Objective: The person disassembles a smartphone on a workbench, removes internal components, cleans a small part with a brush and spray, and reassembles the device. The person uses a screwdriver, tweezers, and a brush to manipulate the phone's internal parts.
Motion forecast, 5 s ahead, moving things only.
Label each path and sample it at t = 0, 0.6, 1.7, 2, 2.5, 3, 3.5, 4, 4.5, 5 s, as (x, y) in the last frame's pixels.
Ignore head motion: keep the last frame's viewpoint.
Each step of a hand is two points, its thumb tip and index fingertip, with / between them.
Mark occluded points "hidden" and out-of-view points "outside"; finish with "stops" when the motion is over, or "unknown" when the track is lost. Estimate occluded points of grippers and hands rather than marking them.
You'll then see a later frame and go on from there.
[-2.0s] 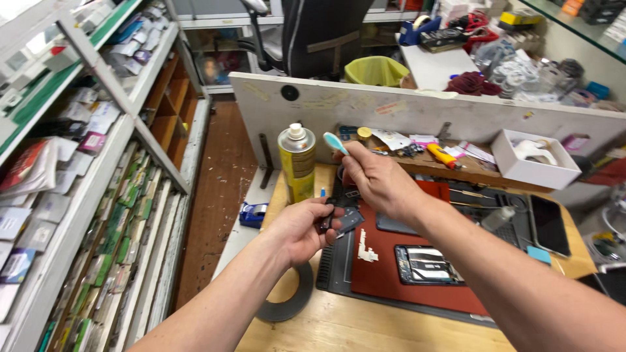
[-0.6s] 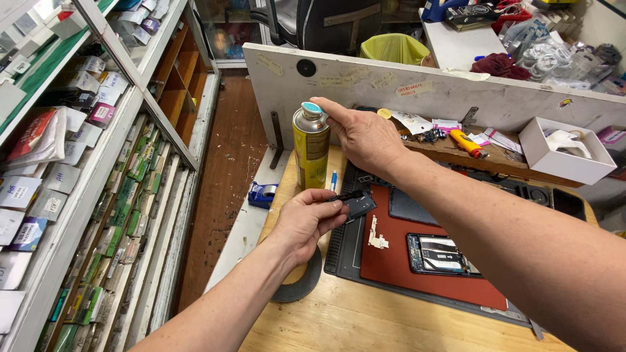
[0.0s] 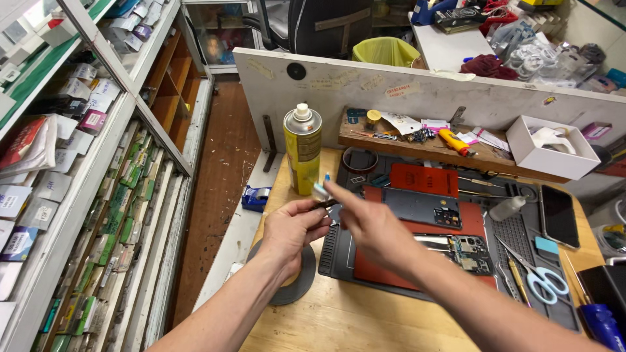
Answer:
white and turquoise toothbrush: (325, 194) (305, 202) (295, 204) (311, 202) (315, 204) (321, 197) (333, 184) (335, 181) (330, 180) (379, 256)
small black phone component: (324, 204) (303, 212) (304, 213) (322, 209) (322, 207) (322, 205) (325, 203) (316, 203) (313, 203) (319, 210)
left hand: (320, 210)/(321, 202) (304, 217)/(304, 214) (306, 213)/(306, 208) (317, 210)/(317, 207) (324, 209)/(324, 205) (324, 209)/(324, 206) (320, 212)/(318, 210) (312, 210)/(309, 209) (309, 211)/(306, 209) (313, 218)/(311, 215)
right hand: (342, 218)/(326, 179) (325, 224)/(307, 197) (324, 213)/(308, 191) (345, 212)/(325, 184) (350, 213)/(327, 183) (345, 210)/(326, 181) (356, 208)/(336, 180) (352, 206)/(330, 179) (346, 207)/(326, 180) (377, 266)/(373, 252)

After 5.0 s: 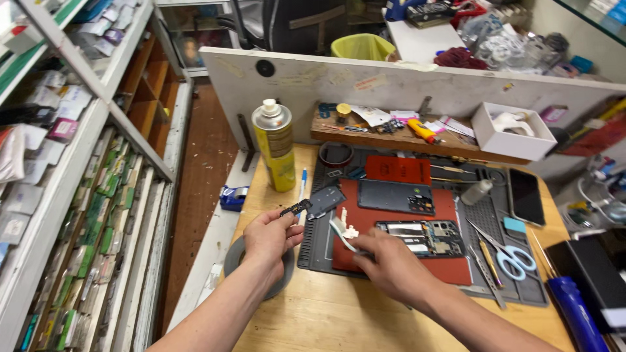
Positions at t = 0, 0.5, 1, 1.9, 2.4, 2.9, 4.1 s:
white and turquoise toothbrush: (352, 245) (517, 270) (554, 256) (546, 267) stops
small black phone component: (296, 207) (356, 197) stops
gold precision screwdriver: (489, 261) (489, 261) (489, 261) (481, 248) (483, 252) (479, 253) (496, 250)
left hand: (291, 215)/(289, 213) (350, 207)/(346, 205) (351, 196)/(351, 199) (383, 259)/(367, 218) (387, 265)/(370, 220) (381, 266)/(376, 231) (386, 264)/(375, 220)
right hand: (353, 256)/(349, 243) (497, 250)/(508, 244) (535, 245)/(543, 238) (478, 257)/(481, 247) (477, 261)/(479, 251) (479, 265)/(484, 257) (439, 249)/(441, 230)

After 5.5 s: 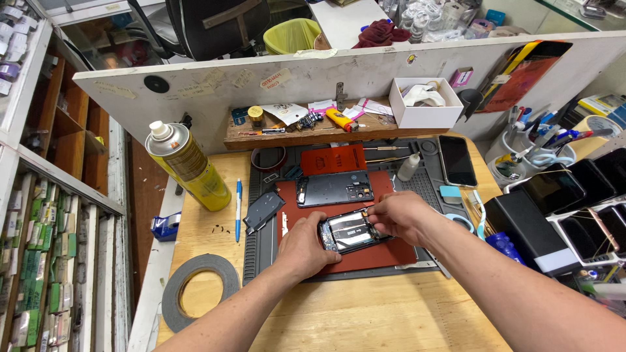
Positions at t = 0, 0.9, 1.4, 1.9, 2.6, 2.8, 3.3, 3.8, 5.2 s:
right hand: (374, 206)/(373, 207) (382, 229)/(387, 214) (386, 228)/(387, 216) (381, 222)/(384, 205) (375, 227)/(373, 205) (377, 231)/(374, 204) (375, 218)/(382, 201) (374, 220)/(381, 202) (377, 220)/(372, 223)

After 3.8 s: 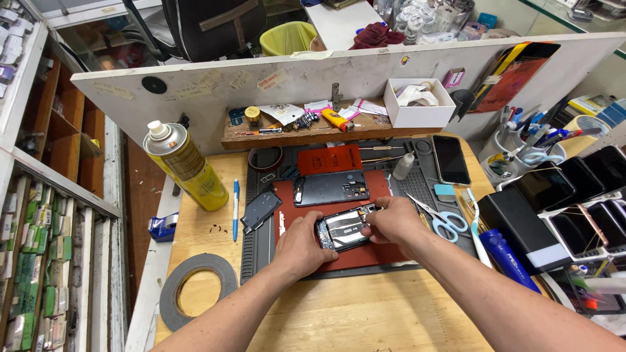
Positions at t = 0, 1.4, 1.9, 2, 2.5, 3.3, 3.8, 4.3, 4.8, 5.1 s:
perforated metal tweezers: (422, 250) (422, 250) (422, 250) (422, 250) (422, 250) (422, 250) (422, 250) (422, 250) (418, 233) (418, 233)
right hand: (369, 219)/(377, 201) (372, 219)/(368, 221) (372, 220)/(364, 220) (373, 220)/(366, 221) (371, 206)/(371, 200) (367, 204)/(372, 205) (365, 207)/(369, 205) (405, 195)/(405, 193) (417, 239)/(421, 229) (417, 240)/(421, 239)

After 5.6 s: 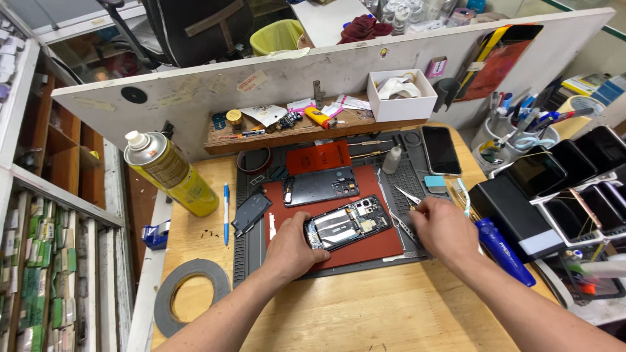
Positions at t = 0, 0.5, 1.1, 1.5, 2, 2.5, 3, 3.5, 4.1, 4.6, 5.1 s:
gold precision screwdriver: (414, 209) (410, 209) (394, 183) (394, 183) (379, 188) (412, 197) (386, 227) (436, 218) (422, 227) stops
small L-shaped silver plate: (272, 226) (272, 226) (272, 226) (272, 226) (272, 226) (272, 226) (272, 226) (277, 228) (270, 239) (239, 215) (251, 195)
left hand: (327, 259)/(306, 218) (327, 258)/(307, 218) (329, 260)/(312, 215) (329, 260)/(313, 216) (329, 260)/(313, 216) (329, 244)/(306, 205) (348, 240)/(345, 242) (283, 228)/(266, 231) (282, 231)/(279, 219) (253, 208)/(254, 205) (259, 227)/(252, 183)
right hand: (411, 212)/(419, 213) (415, 205)/(427, 209) (401, 176)/(403, 172) (398, 178)/(398, 173) (386, 181)/(382, 177) (416, 192)/(416, 185) (396, 220)/(396, 220) (435, 231)/(441, 228) (359, 237)/(362, 229) (335, 236)/(333, 240) (394, 227)/(390, 234)

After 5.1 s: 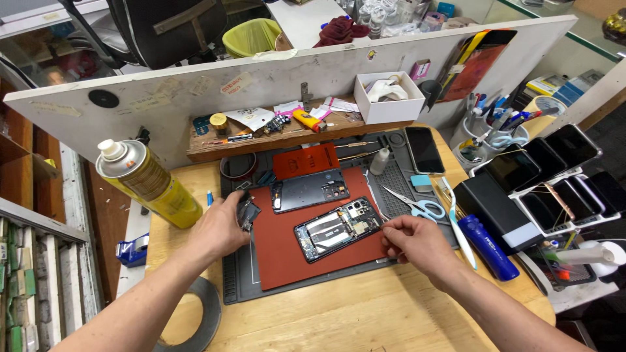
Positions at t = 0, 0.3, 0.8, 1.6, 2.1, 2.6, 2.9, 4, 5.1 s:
perforated metal tweezers: (385, 220) (385, 220) (402, 232) (399, 229) (395, 239) (389, 239) (390, 236) (390, 235) (391, 228)
small L-shaped silver plate: (246, 207) (250, 235) stops
dark grey inner phone cover: (246, 214) (246, 221) (255, 241) stops
left hand: (248, 237)/(238, 191) (254, 236)/(223, 195) (281, 227)/(268, 212) (353, 249)/(331, 217) stops
right hand: (385, 230)/(382, 237) (386, 231)/(382, 237) (406, 230)/(407, 224) (399, 233)/(393, 222) (381, 241)/(381, 239) (381, 241)/(383, 238) (382, 237)/(387, 237) (382, 236)/(386, 235) (387, 234)/(389, 230)

